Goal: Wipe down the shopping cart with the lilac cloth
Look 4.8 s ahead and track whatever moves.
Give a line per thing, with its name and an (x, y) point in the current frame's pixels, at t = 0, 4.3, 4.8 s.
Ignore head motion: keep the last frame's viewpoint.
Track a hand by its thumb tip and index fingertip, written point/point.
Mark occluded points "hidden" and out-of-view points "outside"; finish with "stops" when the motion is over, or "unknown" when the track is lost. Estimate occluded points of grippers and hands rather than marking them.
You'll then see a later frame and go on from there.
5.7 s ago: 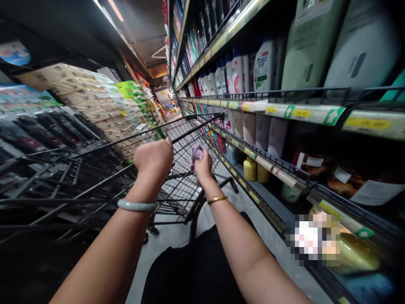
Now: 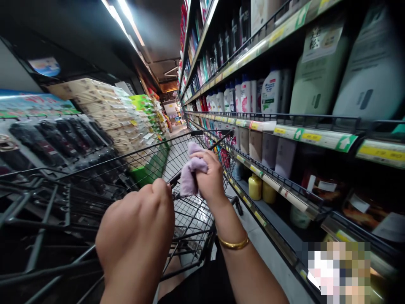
lilac cloth: (192, 169) (189, 194) (178, 191)
right hand: (198, 167)/(188, 160) (192, 194)/(190, 184) (169, 204)/(171, 188)

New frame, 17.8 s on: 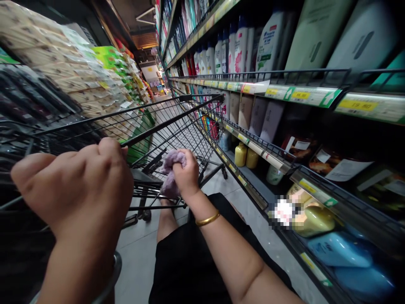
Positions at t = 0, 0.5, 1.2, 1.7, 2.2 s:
lilac cloth: (172, 171) (172, 172) (151, 170) (145, 162) (86, 182)
black wire shopping cart: hidden hidden (98, 161) (33, 193) outside
right hand: (176, 163)/(173, 153) (178, 163)/(176, 153) (161, 167)/(148, 154) (144, 155)/(129, 134) (94, 179)/(54, 154)

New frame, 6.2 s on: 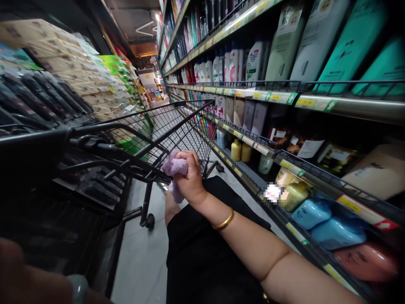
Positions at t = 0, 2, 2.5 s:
lilac cloth: (175, 171) (193, 188) (189, 164)
right hand: (177, 170)/(174, 159) (193, 180)/(192, 173) (191, 155)/(193, 146)

